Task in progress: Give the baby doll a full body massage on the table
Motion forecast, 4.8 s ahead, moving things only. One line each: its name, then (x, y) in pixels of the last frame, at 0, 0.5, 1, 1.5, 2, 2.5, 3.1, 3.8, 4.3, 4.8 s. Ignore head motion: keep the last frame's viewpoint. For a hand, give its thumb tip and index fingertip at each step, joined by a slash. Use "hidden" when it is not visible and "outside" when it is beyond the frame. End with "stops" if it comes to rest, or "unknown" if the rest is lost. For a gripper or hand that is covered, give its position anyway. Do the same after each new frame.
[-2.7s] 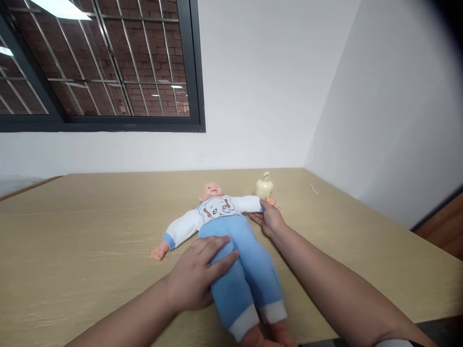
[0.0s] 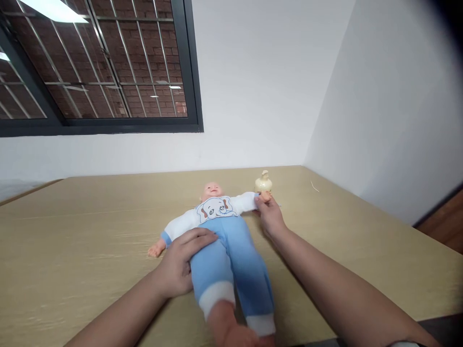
left hand: (209, 265)/(220, 240) (207, 257)/(217, 234) (208, 245)/(212, 230) (214, 269)/(223, 237) (210, 256)/(212, 224) (208, 249)/(212, 230) (210, 261)/(220, 239) (211, 247)/(219, 232) (216, 269)/(222, 231) (212, 257)/(222, 234)
right hand: (256, 198)/(256, 195) (259, 196)/(259, 194) (226, 239)/(225, 206) (260, 199)/(259, 198) (246, 207)/(253, 188) (227, 236)/(227, 207) (263, 201)/(261, 200) (231, 227)/(223, 211) (261, 198)/(261, 197) (260, 197)/(262, 197)

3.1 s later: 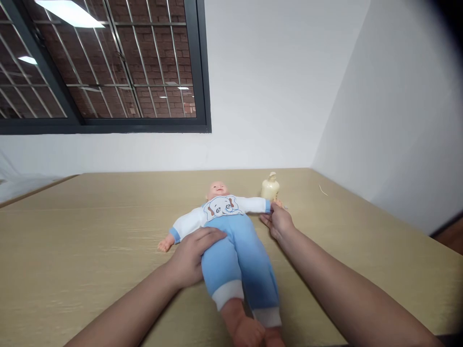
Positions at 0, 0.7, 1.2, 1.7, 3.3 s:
left hand: (218, 259)/(228, 237) (219, 245)/(226, 231) (224, 266)/(230, 229) (219, 254)/(230, 233) (210, 245)/(218, 227)
right hand: (270, 202)/(268, 201) (238, 227)/(231, 210) (268, 199)/(268, 199) (268, 198)/(269, 198) (239, 239)/(238, 207)

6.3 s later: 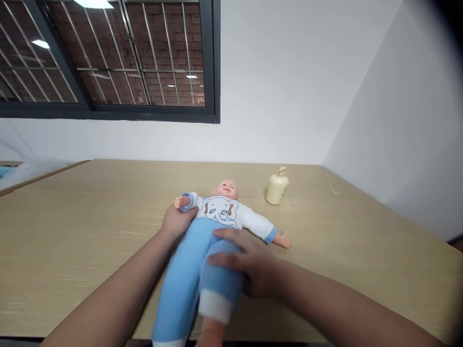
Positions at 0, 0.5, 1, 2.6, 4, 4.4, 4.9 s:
baby doll in blue overalls: (214, 230) (215, 226) (217, 227) (220, 226) (221, 226) (219, 228) (220, 223)
left hand: (199, 207)/(194, 204) (207, 210)/(205, 195) (213, 215)/(203, 192) (208, 207)/(188, 195) (209, 206)/(193, 194) (210, 207)/(193, 194) (213, 211)/(208, 192)
right hand: (233, 279)/(211, 264) (228, 242)/(220, 224) (231, 249)/(218, 231) (224, 290)/(200, 273) (223, 304)/(205, 289) (215, 312)/(198, 304) (239, 232)/(224, 223)

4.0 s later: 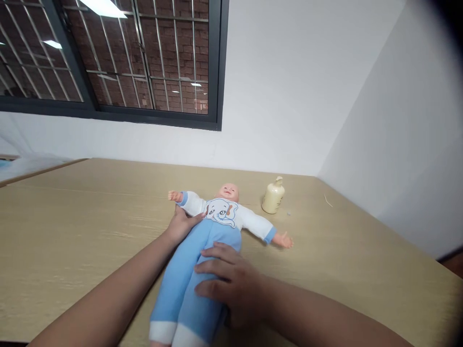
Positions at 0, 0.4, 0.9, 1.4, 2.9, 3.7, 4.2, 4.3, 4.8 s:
left hand: (205, 212)/(190, 198) (206, 212)/(190, 198) (209, 216)/(206, 197) (210, 215)/(200, 198) (208, 214)/(198, 197) unknown
right hand: (214, 312)/(197, 296) (205, 321)/(188, 312) (233, 239)/(220, 229) (229, 251)/(215, 237) (229, 263)/(213, 245) (235, 266)/(211, 257) (228, 233)/(223, 229) (234, 241)/(222, 233) (222, 313)/(202, 290)

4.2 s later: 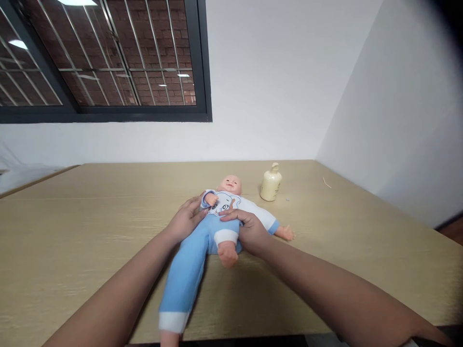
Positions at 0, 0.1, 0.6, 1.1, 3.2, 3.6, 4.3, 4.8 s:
left hand: (210, 209)/(209, 196) (209, 209)/(207, 194) (203, 210)/(198, 215) (201, 210)/(200, 213) (182, 203)/(190, 203) (199, 209)/(208, 208) (208, 214)/(211, 211) (210, 222)/(212, 210)
right hand: (226, 225)/(220, 222) (232, 233)/(219, 226) (225, 302)/(203, 283) (232, 225)/(246, 235) (233, 216)/(233, 207) (232, 217)/(235, 209) (240, 220)/(242, 222) (227, 229)/(226, 214)

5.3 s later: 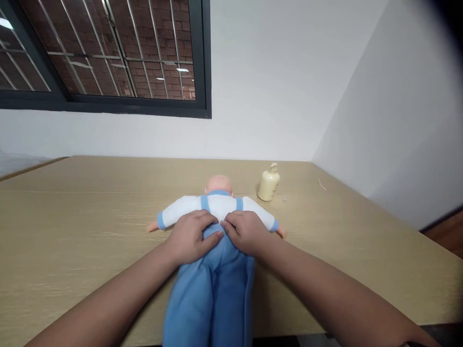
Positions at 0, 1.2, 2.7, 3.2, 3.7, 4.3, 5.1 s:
left hand: (222, 232)/(221, 227) (217, 225)/(219, 213) (222, 220)/(224, 213) (222, 219)/(222, 209) (220, 216)/(217, 201) (207, 213)/(206, 216) (212, 207)/(210, 221)
right hand: (223, 224)/(228, 230) (227, 221)/(222, 213) (224, 219)/(223, 213) (224, 219)/(224, 208) (225, 219)/(225, 202) (233, 221)/(230, 204) (231, 220)/(238, 206)

